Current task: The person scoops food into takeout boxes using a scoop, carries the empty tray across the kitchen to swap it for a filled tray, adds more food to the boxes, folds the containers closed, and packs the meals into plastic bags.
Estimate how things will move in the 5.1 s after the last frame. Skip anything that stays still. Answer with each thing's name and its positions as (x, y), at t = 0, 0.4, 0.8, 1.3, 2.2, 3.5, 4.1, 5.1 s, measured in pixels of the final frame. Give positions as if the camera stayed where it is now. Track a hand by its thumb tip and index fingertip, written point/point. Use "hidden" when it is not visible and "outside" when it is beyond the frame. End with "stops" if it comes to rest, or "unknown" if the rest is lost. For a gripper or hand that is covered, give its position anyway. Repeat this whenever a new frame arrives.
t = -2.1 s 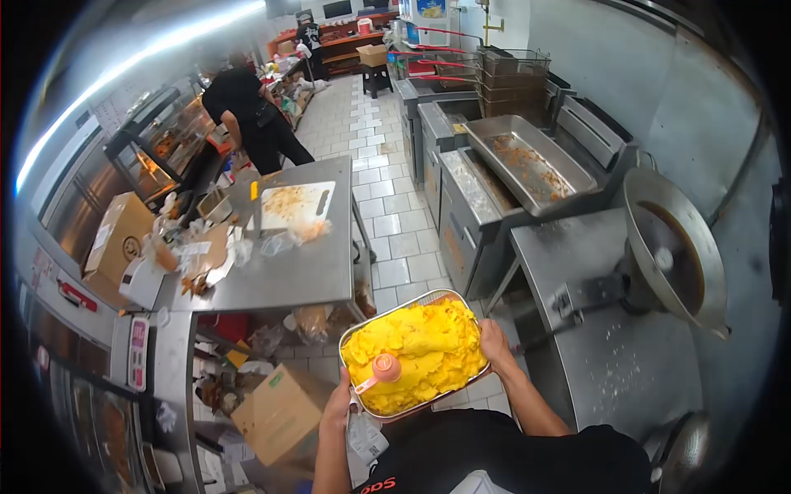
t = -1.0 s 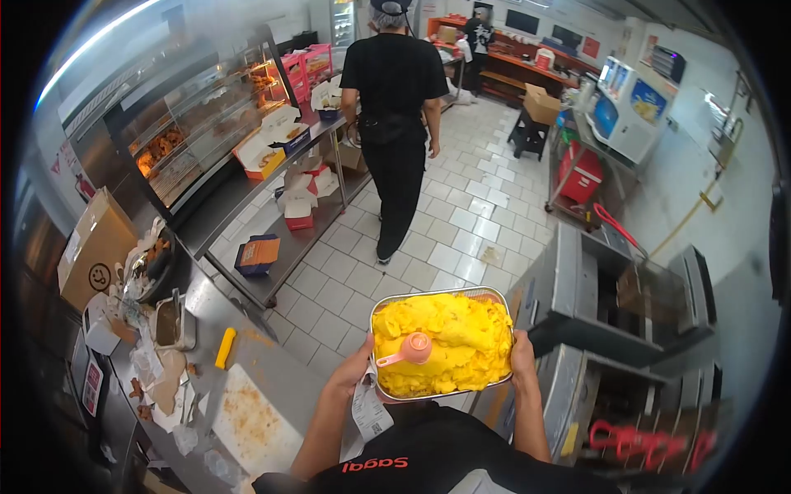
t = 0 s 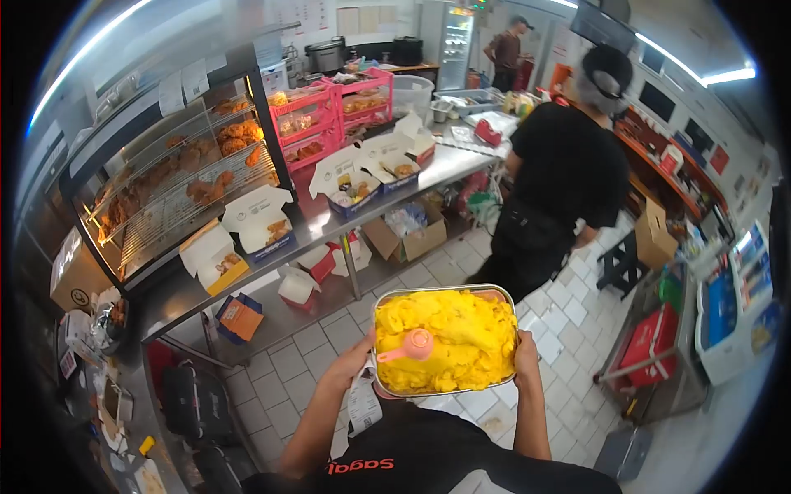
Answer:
metal tray of scrambled egg: (445, 341) (393, 198) (333, 139) (311, 175) (326, 196) (327, 191) stops
pink plastic scoop: (415, 345) (374, 200) (318, 124) (313, 159) (367, 182) (367, 182) (366, 184) (330, 163)
white printed order receipt: (362, 400) (335, 235) (307, 152) (302, 142) (301, 161) (303, 141) (325, 216) (330, 229)
left hand: (377, 329)/(391, 338) (334, 179)/(345, 189) (295, 115)/(299, 129) (285, 127)/(288, 136) (288, 147)/(292, 159) (298, 134)/(291, 145) (320, 198)/(323, 214) (319, 216)/(321, 227)
right hand: (525, 331)/(507, 336) (449, 161)/(437, 171) (376, 102)/(369, 111) (350, 136)/(342, 145) (359, 157)/(352, 166) (350, 150)/(352, 158) (372, 176)/(380, 175) (339, 160)/(338, 161)

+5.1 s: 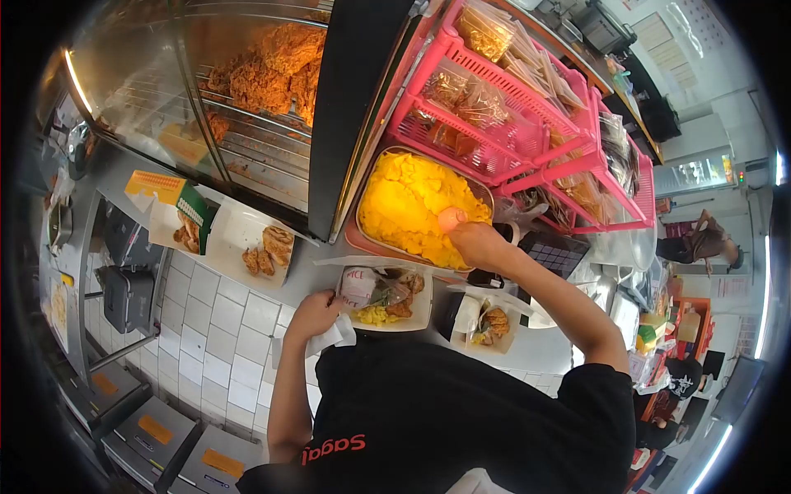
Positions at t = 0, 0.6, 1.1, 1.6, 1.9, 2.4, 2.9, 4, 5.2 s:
pink plastic scoop: (451, 221) (469, 206) (462, 214) (468, 213) (481, 212) (465, 216) (457, 224) (513, 239) (498, 344)
white printed order receipt: (331, 336) (338, 328) (335, 328) (336, 325) (337, 325) (341, 323) (346, 322) (346, 323) (440, 353)
left hand: (341, 299)/(333, 305) (351, 293)/(342, 297) (350, 294)/(343, 297) (351, 291)/(343, 297) (353, 289)/(344, 297) (354, 288)/(346, 296) (359, 287)/(353, 293) (362, 291)/(350, 299) (474, 347)/(474, 334)
right hand: (461, 245)/(459, 241) (479, 220)/(487, 223) (467, 223)/(475, 227) (474, 219)/(480, 222) (486, 221)/(485, 224) (469, 213)/(472, 219) (452, 229)/(458, 235) (532, 250)/(523, 267) (497, 362)/(499, 362)

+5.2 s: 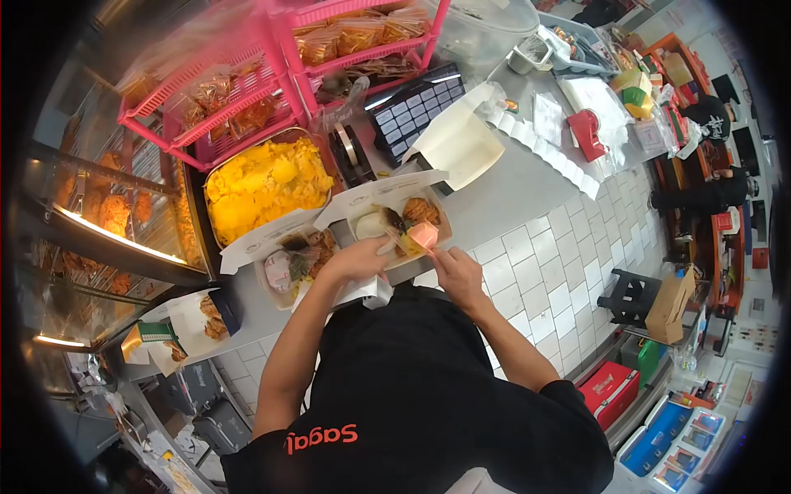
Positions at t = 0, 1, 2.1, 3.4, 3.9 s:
pink plastic scoop: (424, 236) (424, 241) hidden (267, 154) (270, 213)
white printed order receipt: (363, 291) (379, 281) (274, 351) (283, 365) (334, 353)
left hand: (389, 261)/(392, 246) (370, 242)/(358, 230) (266, 339)/(281, 296) (294, 354)/(294, 317) (340, 361)/(342, 354)
right hand: (434, 256)/(438, 253) (444, 251)/(443, 247) (404, 239)/(400, 225) (297, 167)/(300, 164) (276, 167)/(287, 159)

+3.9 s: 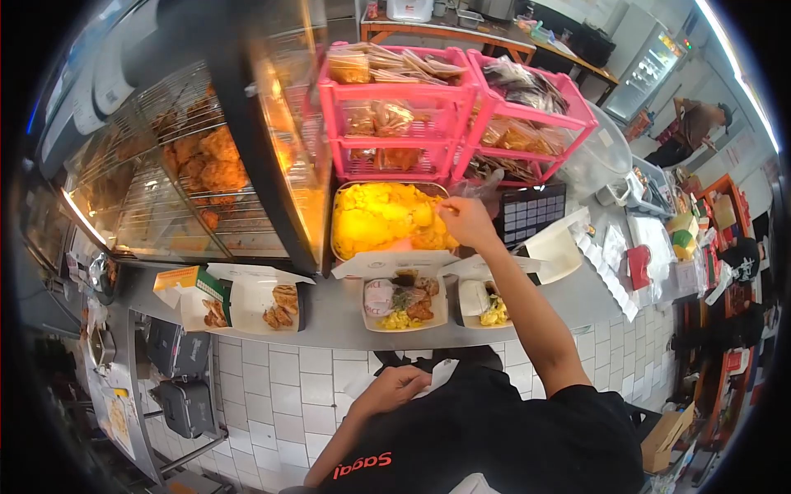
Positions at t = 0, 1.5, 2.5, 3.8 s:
white printed order receipt: (426, 377) (521, 340) (589, 278) (595, 264)
orange-lidded takeout box with unwrapped rice and chicken: (487, 303) (487, 303) (487, 303) (519, 308)
left hand: (428, 386)/(425, 383) (510, 337)/(499, 323) (591, 295)/(594, 279) (519, 330)/(513, 306)
right hand: (439, 209)/(445, 208) (596, 129)/(596, 127) (601, 279)/(602, 273) (543, 316)/(549, 298)

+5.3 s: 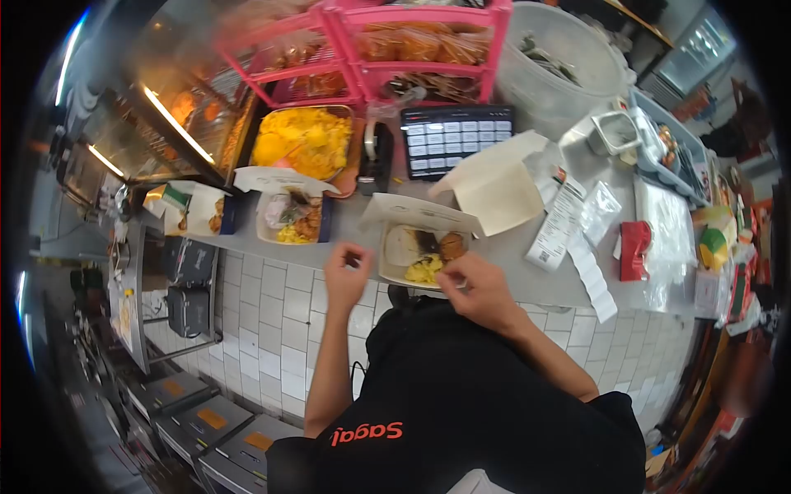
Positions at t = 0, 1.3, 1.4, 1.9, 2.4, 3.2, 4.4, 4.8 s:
orange-lidded takeout box with unwrapped rice and chicken: (423, 253) (458, 261) (445, 255) (428, 256) (426, 252) (418, 249) (429, 255) (428, 255)
left hand: (372, 254)/(364, 249) (410, 214)/(390, 180) (405, 224)/(396, 195) (399, 259)/(382, 232) (389, 253)/(382, 236) (382, 236)/(380, 232) (406, 280)/(424, 234) (401, 280)/(424, 240)
right hand: (449, 269)/(454, 257) (488, 248)/(495, 223) (475, 264)/(471, 242) (457, 260)/(475, 237) (465, 243)/(478, 236) (466, 240)/(468, 243) (453, 282)/(438, 236) (448, 287)/(441, 243)

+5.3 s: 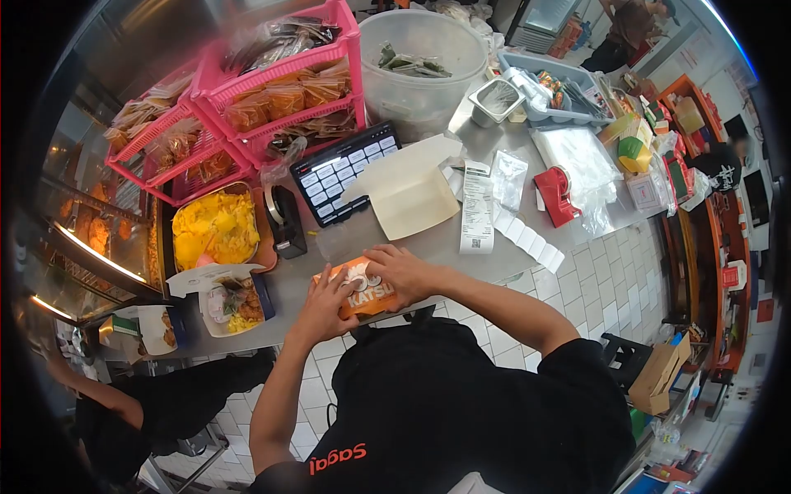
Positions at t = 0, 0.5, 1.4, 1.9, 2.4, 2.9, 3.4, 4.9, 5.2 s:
small dark green sachet: hidden hidden hidden (229, 297) (229, 297) (234, 296) (232, 295) (184, 303) (209, 304)
left hand: (353, 319)/(359, 284) (353, 317)/(358, 290) (351, 311)/(355, 292) (344, 309)/(337, 284) (338, 305)/(311, 283) (244, 295)/(232, 287) (241, 295)/(229, 288) (204, 297)/(200, 295) (197, 298)/(193, 288)
right hand: (392, 307)/(371, 273) (385, 303)/(373, 283) (389, 299)/(380, 287) (384, 292)/(377, 281) (380, 275)/(379, 263) stops

